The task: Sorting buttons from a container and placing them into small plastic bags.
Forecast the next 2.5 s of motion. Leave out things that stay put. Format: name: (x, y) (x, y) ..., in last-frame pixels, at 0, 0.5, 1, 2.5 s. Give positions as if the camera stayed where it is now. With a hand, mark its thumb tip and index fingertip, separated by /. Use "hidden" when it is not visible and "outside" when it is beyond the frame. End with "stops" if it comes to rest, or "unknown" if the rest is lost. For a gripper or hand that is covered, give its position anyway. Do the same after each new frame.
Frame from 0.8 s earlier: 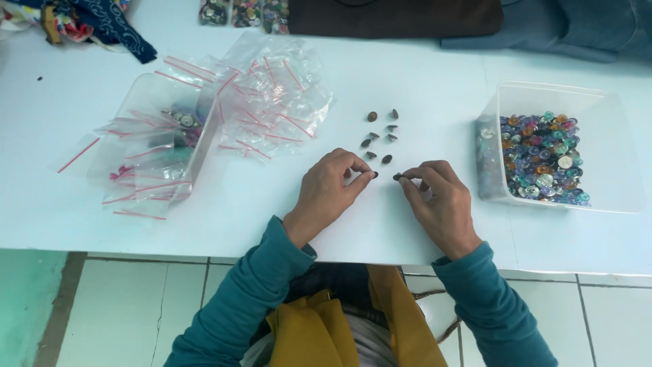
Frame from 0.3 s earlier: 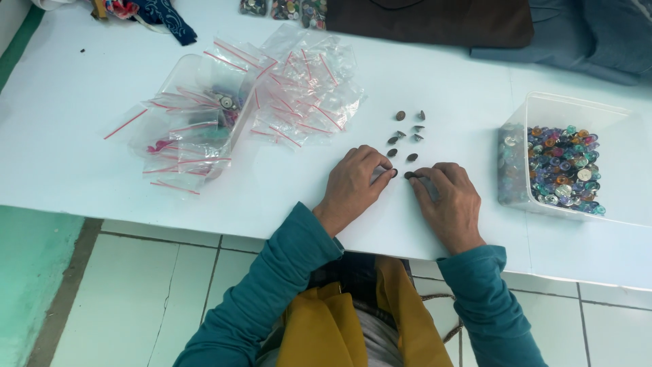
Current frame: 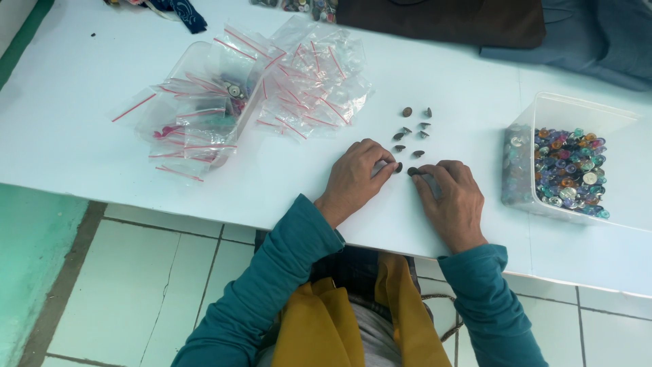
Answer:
left hand: (394, 166)/(387, 163) (391, 161)/(387, 161) (390, 155)/(387, 156) (390, 137)/(390, 142)
right hand: (420, 178)/(424, 172) (420, 179)/(423, 171) (424, 183)/(422, 171) (459, 162)/(447, 158)

